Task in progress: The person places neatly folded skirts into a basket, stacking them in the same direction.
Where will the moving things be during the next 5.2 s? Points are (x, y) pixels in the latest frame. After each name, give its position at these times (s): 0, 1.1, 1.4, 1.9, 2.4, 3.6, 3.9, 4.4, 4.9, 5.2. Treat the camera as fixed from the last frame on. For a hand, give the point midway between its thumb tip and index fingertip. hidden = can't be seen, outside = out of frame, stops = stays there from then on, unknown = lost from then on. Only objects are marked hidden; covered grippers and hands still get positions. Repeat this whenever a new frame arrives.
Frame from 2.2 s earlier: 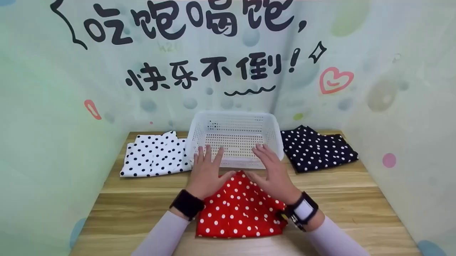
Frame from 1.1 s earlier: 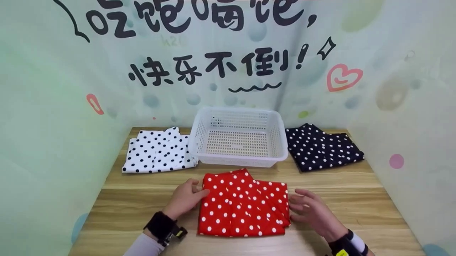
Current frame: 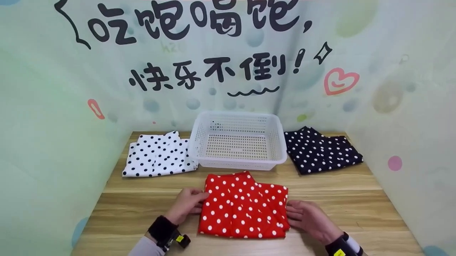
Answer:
red skirt with white polka dots: (244, 207) (247, 208) (249, 209) (252, 204) (253, 189) (244, 132) (241, 133) (240, 143) stops
left hand: (207, 189) (223, 194) (224, 196) (222, 189) (224, 173) (214, 121) (213, 123) (208, 118) (233, 121) (260, 132)
right hand: (289, 198) (269, 199) (272, 199) (276, 192) (277, 174) (271, 131) (268, 132) (275, 125) (293, 124) (318, 129)

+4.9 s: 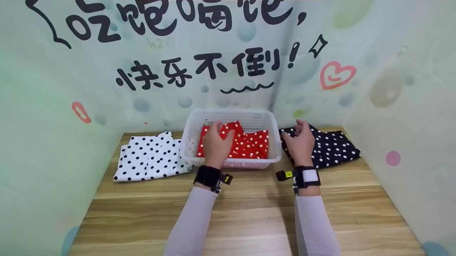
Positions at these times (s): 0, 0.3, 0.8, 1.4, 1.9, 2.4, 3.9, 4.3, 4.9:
black skirt with white polka dots: (320, 148) (320, 148) (320, 148) (316, 148) (318, 157) (323, 186) (246, 214) (245, 212) (247, 216)
left hand: (227, 120) (255, 131) (309, 171) (300, 160) (298, 165) (297, 194) (208, 232) (201, 215) (218, 220)
right hand: (289, 121) (314, 126) (348, 142) (351, 144) (356, 154) (363, 190) (285, 217) (289, 212) (273, 215)

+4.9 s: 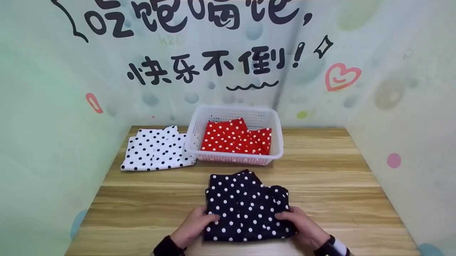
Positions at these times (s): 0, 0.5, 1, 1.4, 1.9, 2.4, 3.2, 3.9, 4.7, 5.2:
black skirt with white polka dots: (247, 209) (246, 209) (244, 207) (248, 203) (250, 187) (248, 163) (241, 138) (239, 129) (236, 136) (236, 138)
left hand: (219, 211) (224, 210) (219, 206) (218, 201) (214, 186) (211, 164) (207, 138) (208, 124) (205, 133) (210, 130)
right hand: (272, 209) (268, 210) (271, 209) (279, 200) (287, 183) (284, 156) (272, 134) (266, 130) stops

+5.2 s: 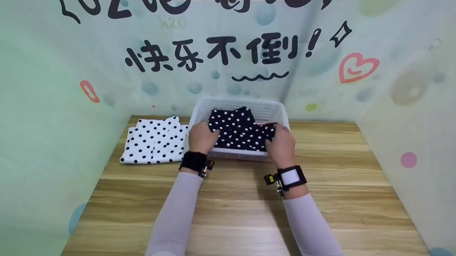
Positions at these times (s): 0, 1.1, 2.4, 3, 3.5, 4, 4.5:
white skirt with black polka dots: (157, 142) (157, 142) (157, 142) (155, 144) (152, 153) (152, 169) (172, 187)
left hand: (213, 123) (193, 117) (126, 149) (123, 152) (118, 166) (119, 181) (136, 202)
right hand: (270, 127) (242, 129) (184, 154) (184, 155) (182, 160) (188, 179) (210, 200)

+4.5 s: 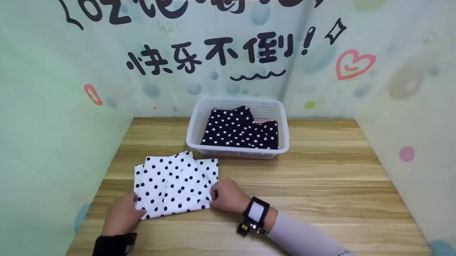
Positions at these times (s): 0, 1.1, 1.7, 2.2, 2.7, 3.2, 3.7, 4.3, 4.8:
white skirt with black polka dots: (175, 186) (248, 194) (255, 195) (254, 196) (254, 197) (255, 200) (254, 202) (257, 202) (249, 179)
left hand: (140, 202) (212, 203) (218, 206) (215, 189) (220, 191) (228, 195) (230, 200) (228, 201) (215, 179)
right hand: (213, 198) (286, 217) (292, 218) (302, 196) (294, 197) (276, 201) (273, 202) (280, 204) (276, 181)

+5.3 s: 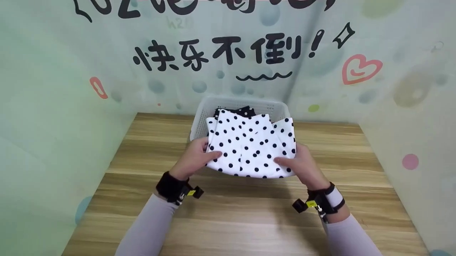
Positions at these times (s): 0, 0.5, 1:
white skirt with black polka dots: (250, 146) (250, 127) (249, 124)
left hand: (221, 144) (222, 124) (219, 124)
right hand: (273, 147) (275, 127) (273, 124)

